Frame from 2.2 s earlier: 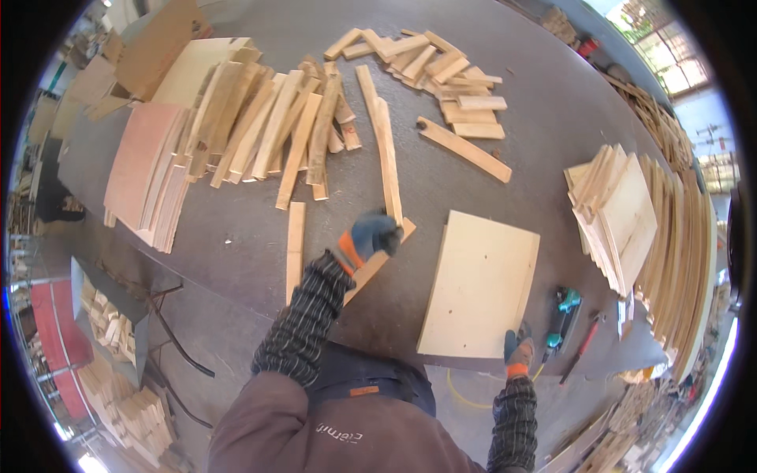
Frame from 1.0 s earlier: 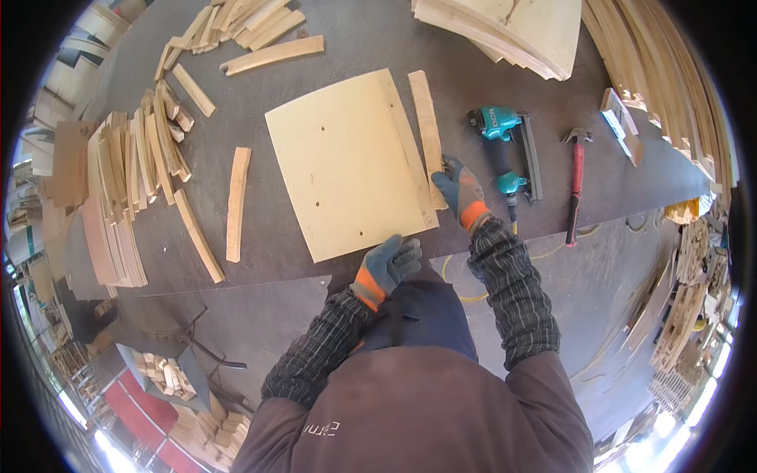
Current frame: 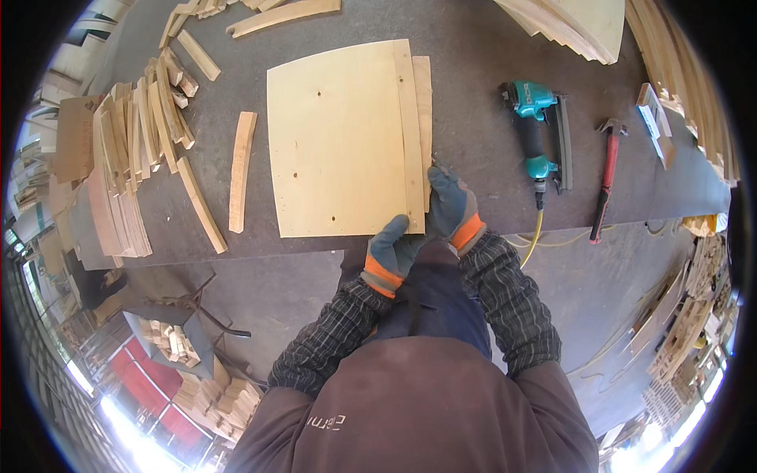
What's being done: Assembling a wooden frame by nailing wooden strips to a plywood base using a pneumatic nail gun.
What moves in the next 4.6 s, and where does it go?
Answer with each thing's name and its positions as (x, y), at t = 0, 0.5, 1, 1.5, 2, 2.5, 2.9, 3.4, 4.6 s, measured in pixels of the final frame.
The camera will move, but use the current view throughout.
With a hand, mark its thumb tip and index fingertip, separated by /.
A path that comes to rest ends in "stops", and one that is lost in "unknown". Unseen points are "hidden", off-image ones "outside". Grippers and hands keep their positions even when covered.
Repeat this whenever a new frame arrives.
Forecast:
teal pneumatic nail gun: (536, 130) (536, 130) (536, 130) (536, 130) (536, 130) (551, 130) (470, 230) (461, 235) (514, 199)
left hand: (403, 218)/(412, 203) (397, 220)/(404, 207) (397, 219)/(404, 205) (400, 221)/(406, 208) (397, 220)/(402, 208) (403, 217)/(407, 206) (404, 218)/(407, 208) (406, 218)/(406, 208) (421, 93)/(389, 52)
right hand: (435, 168)/(418, 162) (426, 172)/(408, 165) (431, 197)/(405, 190) (430, 198)/(404, 192) (492, 179)/(500, 164) (539, 145)/(547, 138) (481, 262)/(472, 239) (468, 263)/(460, 240) (506, 232)/(501, 214)

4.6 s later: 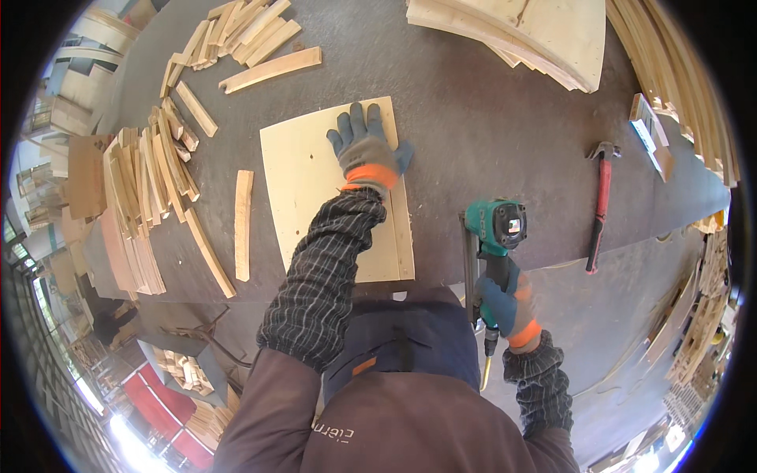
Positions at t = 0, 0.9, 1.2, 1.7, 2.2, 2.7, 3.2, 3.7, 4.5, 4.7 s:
plywood panel with edge band: (331, 187) (333, 196) (336, 195) (339, 193) (342, 193) (342, 193) (340, 203) (403, 210) (386, 179) (390, 176)
teal pneumatic nail gun: (492, 251) (416, 147) (413, 150) (427, 214) (435, 270) (475, 286) (540, 178) (541, 188) stops
left hand: (403, 145)/(368, 106) (369, 128)/(372, 110) (369, 131)/(374, 110) (369, 129)/(374, 107) (367, 127)/(372, 106) (372, 114)/(361, 95) (433, 143)/(426, 132) (490, 324)/(499, 320) (180, 208)/(167, 210) (179, 194)/(167, 196)
right hand: (487, 281)/(483, 263) (416, 168)/(414, 157) (412, 172)/(411, 166) (422, 240)/(422, 221) (424, 300)/(426, 289) (460, 312)/(463, 298) (533, 195)/(546, 168) (490, 211)/(485, 195) (429, 237)/(415, 247) (428, 237)/(418, 252)

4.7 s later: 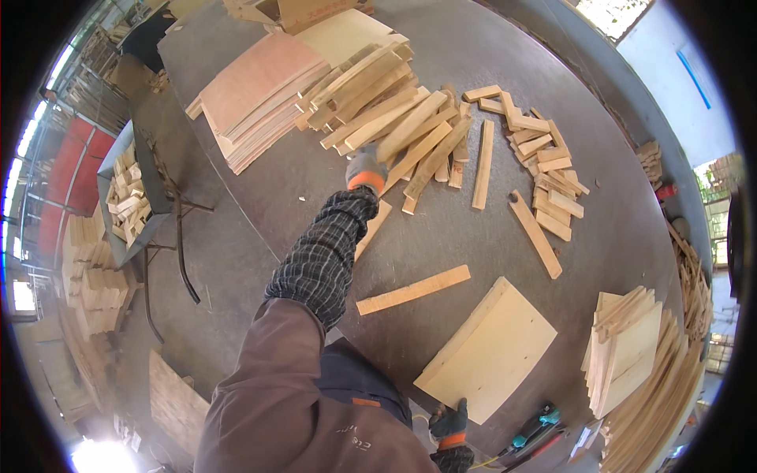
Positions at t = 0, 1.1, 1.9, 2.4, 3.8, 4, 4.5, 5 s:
plywood panel with edge band: (487, 349) (489, 349) (502, 336) (503, 336) (504, 345) (504, 344) (504, 338) (504, 338)
pale wooden strip: (412, 124) (418, 122) (421, 123) (446, 296) hidden hidden (455, 391) (451, 390)
light flat wooden strip: (371, 228) (368, 264) (361, 258) stops
left hand: (387, 165)/(375, 144) (394, 171)/(385, 153) (401, 195)/(407, 190) (380, 282)/(395, 269) (428, 360)/(434, 346) (429, 361)/(433, 347) (429, 373)/(429, 357) (396, 375)/(406, 358)
right hand: (469, 398)/(450, 397) (471, 399)/(452, 398) (478, 390)/(461, 387) (470, 392)/(458, 391) (483, 406)/(497, 398) (483, 405)/(496, 398) (478, 412)/(489, 407) (494, 409)/(512, 396)

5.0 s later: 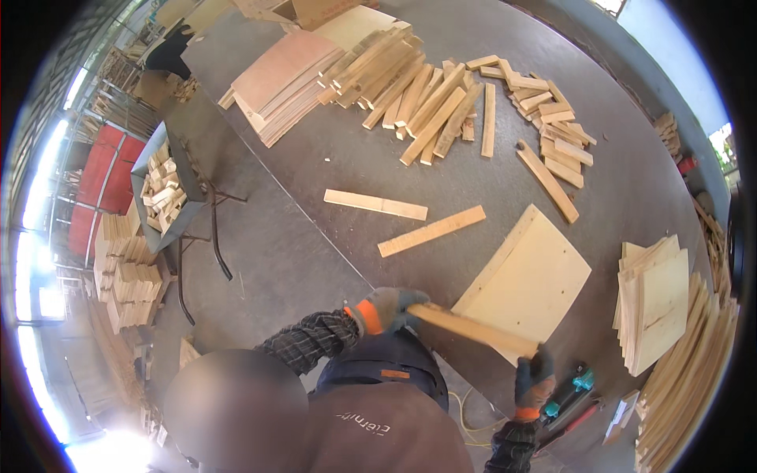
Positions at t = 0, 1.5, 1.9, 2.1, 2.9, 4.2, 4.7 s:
pale wooden strip: (473, 330) (396, 93) (377, 96) (377, 96) hidden hidden hidden
pale narrow wooden strip: hidden (399, 104) (393, 101) (394, 109) (397, 101) (399, 86) hidden
left hand: (417, 316)/(426, 298) (388, 126)/(392, 136) (376, 120)/(395, 127) (383, 131)/(395, 137) (378, 137)/(378, 142) (376, 118)/(372, 119) (373, 120)/(365, 110)
right hand: (521, 360)/(539, 344) (444, 320)/(459, 304) (445, 321)/(458, 306) (443, 323)/(454, 309) (443, 324)/(453, 312) (440, 326)/(451, 315) (442, 327)/(451, 318)

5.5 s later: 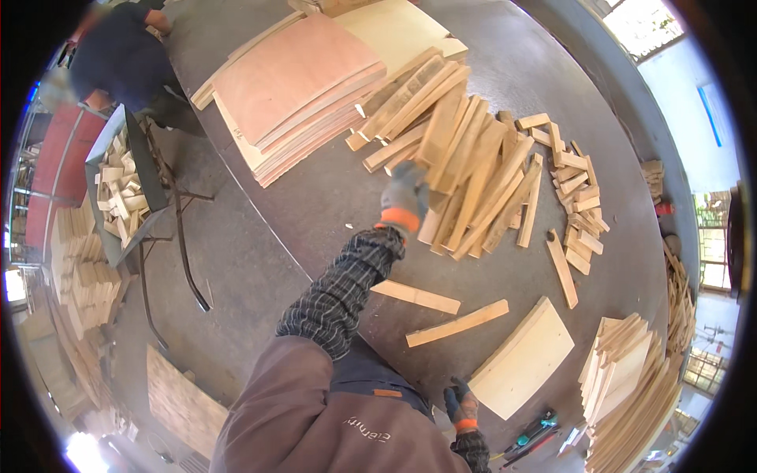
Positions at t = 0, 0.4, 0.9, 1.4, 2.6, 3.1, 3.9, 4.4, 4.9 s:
tan wooden strip: hidden (412, 138) (439, 136) (438, 136) hidden hidden hidden hidden hidden
thick tan wooden strip: hidden hidden (416, 133) (417, 129) (413, 230) (500, 397) (476, 416) (478, 414) (487, 407)
left hand: (419, 182)/(413, 165) (396, 167)/(380, 151) (431, 184)/(419, 166) (403, 157)/(394, 159) (342, 283)/(353, 288) (426, 397)/(438, 405) (456, 396)/(453, 391) (450, 388)/(446, 387) (457, 380)/(456, 370)
right hand: (450, 390)/(454, 378) (451, 389)/(455, 378) (447, 389)/(453, 378) (452, 386)/(456, 375) (468, 388)/(475, 374) (530, 418)/(532, 397) (472, 432)/(471, 421) (489, 428)/(507, 420) (491, 417)/(506, 407)

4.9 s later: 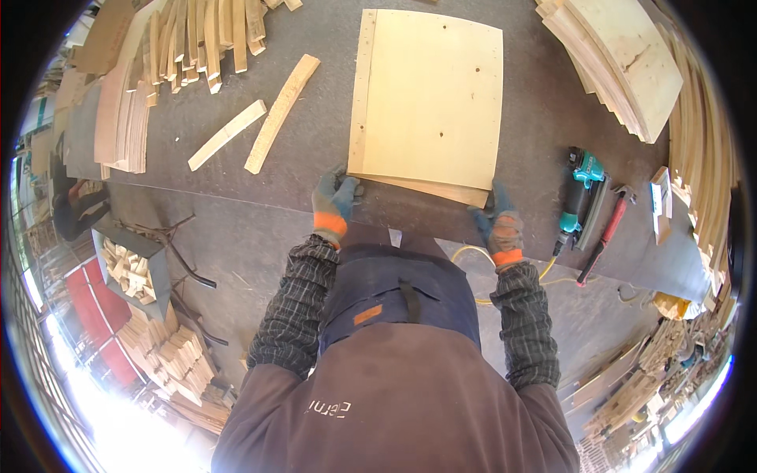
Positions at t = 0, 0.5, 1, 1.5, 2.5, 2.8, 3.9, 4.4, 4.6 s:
teal pneumatic nail gun: (582, 192) (582, 192) (582, 192) (582, 192) (582, 192) (582, 192) (577, 186) (512, 225) (513, 224)
left hand: (353, 176)/(352, 168) (351, 176)/(346, 165) (350, 170)/(344, 159) (345, 173)/(353, 153) (419, 181)/(424, 160) stops
right hand: (477, 207)/(494, 182) (477, 203)/(488, 181) (491, 196)/(492, 186) (489, 204)/(489, 204) (484, 198)/(484, 198) (481, 197)/(482, 200) (574, 199)/(577, 197) (506, 244)/(503, 236) (506, 242)/(502, 231)

